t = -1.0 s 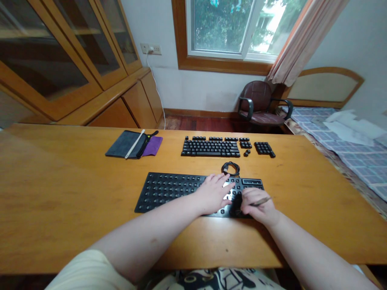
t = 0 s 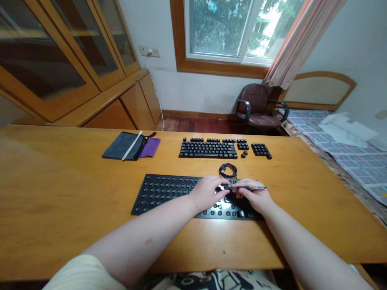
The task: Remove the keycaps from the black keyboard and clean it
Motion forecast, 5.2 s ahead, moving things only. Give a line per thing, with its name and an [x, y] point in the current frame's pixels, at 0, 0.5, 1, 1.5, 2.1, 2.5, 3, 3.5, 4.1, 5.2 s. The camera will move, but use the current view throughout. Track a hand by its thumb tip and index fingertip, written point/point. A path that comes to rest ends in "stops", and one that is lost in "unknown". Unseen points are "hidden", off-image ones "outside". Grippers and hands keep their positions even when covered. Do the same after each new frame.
wire keycap puller: [247, 187] [247, 191] [240, 190] [263, 156] [255, 160] [256, 159] [255, 158] [254, 159] [254, 158] [271, 192]
small black keycap: [226, 187] [225, 185] [229, 188] [255, 156] [248, 158] [248, 157] stops
left hand: [228, 192]/[231, 185] [227, 187]/[231, 183] [230, 191]/[227, 184] [230, 191]/[230, 185] [225, 185]/[227, 182] [224, 185]/[227, 182] [224, 185]/[227, 182] [224, 185]/[227, 182] [224, 186]/[227, 182] [230, 203]/[235, 187]
right hand: [238, 189]/[232, 187] [234, 193]/[229, 190] [231, 199]/[228, 189] [254, 158]/[255, 154] [249, 160]/[250, 159] [250, 158]/[251, 159] [249, 158]/[250, 159] [249, 157]/[250, 156] [248, 157]/[249, 156] [261, 191]/[254, 199]

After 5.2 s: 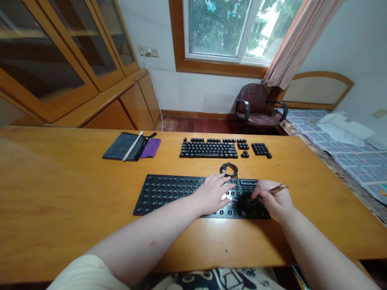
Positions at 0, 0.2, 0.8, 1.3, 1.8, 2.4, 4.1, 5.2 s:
wire keycap puller: [272, 191] [259, 198] [255, 209] [272, 195] [244, 175] [244, 178] [238, 179] [257, 157]
small black keycap: [242, 213] [242, 213] [245, 204] [248, 197] [226, 180] [225, 182] [226, 180] [251, 155]
left hand: [232, 202]/[236, 186] [231, 205]/[235, 186] [231, 206]/[235, 185] [232, 208]/[235, 184] [226, 184]/[230, 176] [226, 184]/[231, 179] [224, 182]/[230, 177] [222, 178]/[225, 173]
right hand: [262, 189]/[255, 198] [246, 199]/[244, 207] [239, 224]/[244, 220] [262, 188]/[257, 195] [235, 170]/[231, 177] [236, 172]/[230, 180] [230, 179]/[226, 176] [253, 157]/[253, 154]

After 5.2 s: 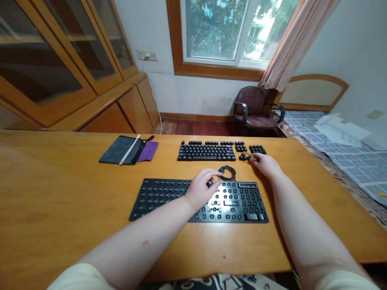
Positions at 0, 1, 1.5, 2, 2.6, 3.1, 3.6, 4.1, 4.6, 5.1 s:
wire keycap puller: [255, 160] [282, 151] [262, 200] [259, 218] [265, 211] [259, 204] [243, 215] [253, 218] [243, 218] [246, 195]
left hand: [219, 182]/[222, 176] [220, 184]/[224, 179] [228, 207]/[232, 191] [227, 208]/[232, 191] [228, 210]/[233, 193] [228, 210]/[234, 193] [228, 208]/[228, 190] [236, 217]/[236, 193] stops
right hand: [251, 159]/[251, 156] [275, 148]/[269, 151] [251, 202]/[250, 206] [246, 226]/[247, 225] [253, 214]/[251, 219] [253, 206]/[249, 210] [238, 225]/[239, 226] [245, 227]/[244, 226] [238, 225]/[240, 224] [241, 197]/[243, 203]

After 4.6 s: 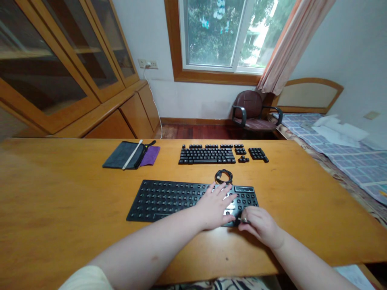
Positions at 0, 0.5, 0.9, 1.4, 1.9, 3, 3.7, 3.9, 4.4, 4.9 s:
wire keycap puller: [244, 219] [247, 197] [239, 179] [237, 181] [261, 163] [261, 164] [260, 163] [261, 163] [299, 175] [268, 213]
wide black keycap: hidden hidden [230, 191] [222, 183] [254, 161] [256, 161] stops
left hand: [237, 219]/[237, 196] [237, 220]/[237, 194] [231, 200]/[233, 185] [224, 187]/[220, 181] [223, 188]/[222, 180] [220, 185]/[222, 180] [220, 186]/[222, 181] [220, 186]/[223, 181] [238, 222]/[242, 213] [254, 251]/[261, 230]
right hand: [239, 227]/[241, 226] [242, 199]/[244, 205] [231, 181]/[229, 187] [234, 183]/[228, 180] [256, 165]/[254, 160] [259, 163]/[258, 161] [258, 162]/[257, 160] [258, 162]/[257, 160] [295, 174]/[281, 179] [259, 212]/[256, 218]

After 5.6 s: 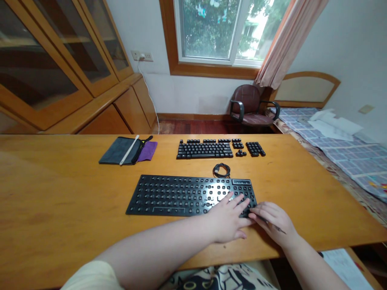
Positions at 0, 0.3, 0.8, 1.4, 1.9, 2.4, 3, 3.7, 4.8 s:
wire keycap puller: [266, 222] [265, 221] [282, 200] [242, 171] [246, 172] [243, 171] [243, 172] [243, 172] [234, 178]
small black keycap: [256, 205] [257, 202] [260, 198] [227, 175] [227, 179] [226, 177] stops
left hand: [249, 238]/[253, 219] [249, 238]/[253, 219] [250, 232]/[257, 215] [227, 174]/[228, 173] [229, 177]/[228, 174] [231, 183]/[230, 177] [228, 181]/[228, 177] [228, 183]/[225, 170] [227, 177]/[222, 172]
right hand: [252, 216]/[248, 213] [253, 217]/[247, 211] [265, 195]/[261, 195] [231, 171]/[227, 173] [233, 170]/[233, 176] [232, 168]/[231, 173] [232, 168]/[229, 173] [232, 168]/[229, 173] [226, 180]/[222, 173]

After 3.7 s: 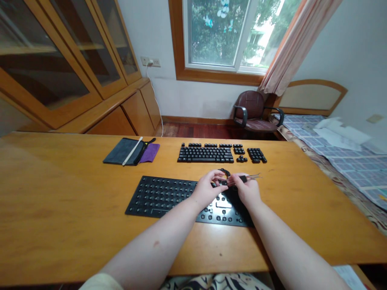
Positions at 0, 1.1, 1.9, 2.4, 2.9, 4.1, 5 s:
wire keycap puller: [242, 179] [233, 184] [269, 168] [268, 165] [268, 164] [269, 163] [266, 160]
small black keycap: [222, 183] [224, 182] [261, 169] [262, 164] [261, 163] stops
left hand: [227, 188]/[225, 175] [226, 182]/[222, 177] [222, 177]/[223, 178] [223, 177]/[223, 179] [224, 179]/[224, 180] stops
right hand: [232, 174]/[229, 179] [225, 186]/[221, 179] [262, 169]/[263, 171] [264, 165]/[263, 166] [264, 164]/[262, 163] [264, 163]/[266, 161] [259, 162]/[262, 156]

